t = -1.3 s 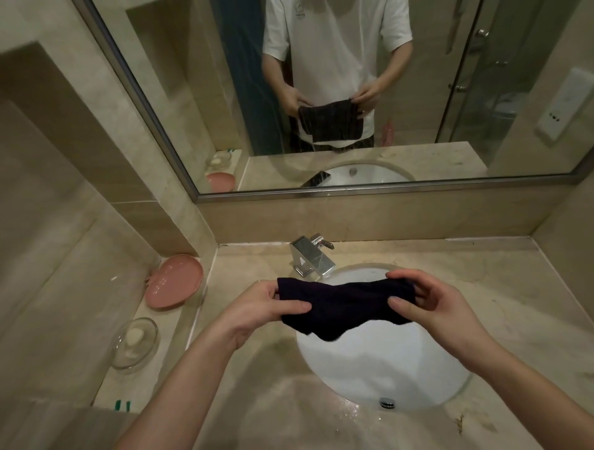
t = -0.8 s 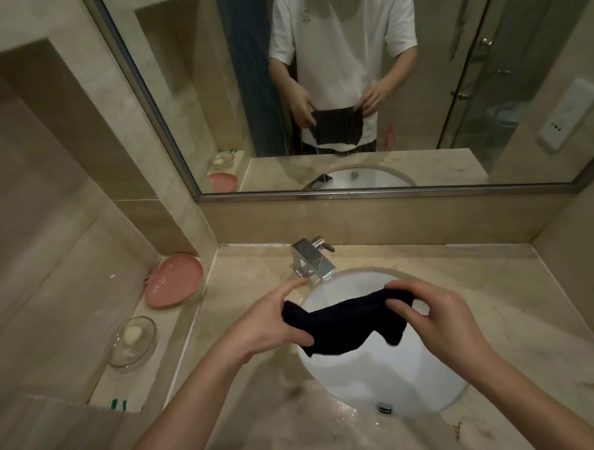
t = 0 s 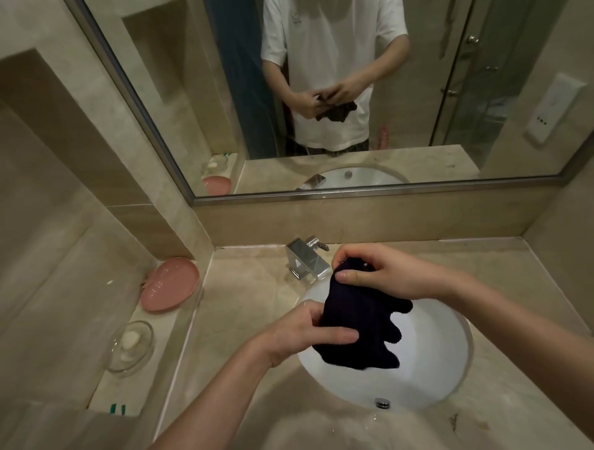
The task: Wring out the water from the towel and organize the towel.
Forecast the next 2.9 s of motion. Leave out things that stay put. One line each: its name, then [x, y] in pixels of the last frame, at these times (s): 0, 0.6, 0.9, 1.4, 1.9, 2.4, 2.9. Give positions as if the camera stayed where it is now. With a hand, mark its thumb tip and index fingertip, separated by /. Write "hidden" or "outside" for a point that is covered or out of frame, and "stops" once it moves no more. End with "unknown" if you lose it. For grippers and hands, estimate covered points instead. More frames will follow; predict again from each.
dark purple towel: [360, 317] [332, 334] [323, 349] [274, 363] [200, 353] [164, 281] [164, 283]
left hand: [358, 334]/[362, 325] [325, 327]/[327, 305] [301, 342]/[307, 330] [255, 375]/[243, 374] [165, 355]/[163, 354] [150, 307]/[140, 301] [159, 302]/[154, 281]
right hand: [336, 275]/[335, 275] [344, 315]/[338, 285] [341, 346]/[343, 274] [291, 345]/[282, 347] [216, 338]/[214, 323] [172, 264]/[164, 256] [177, 274]/[165, 263]

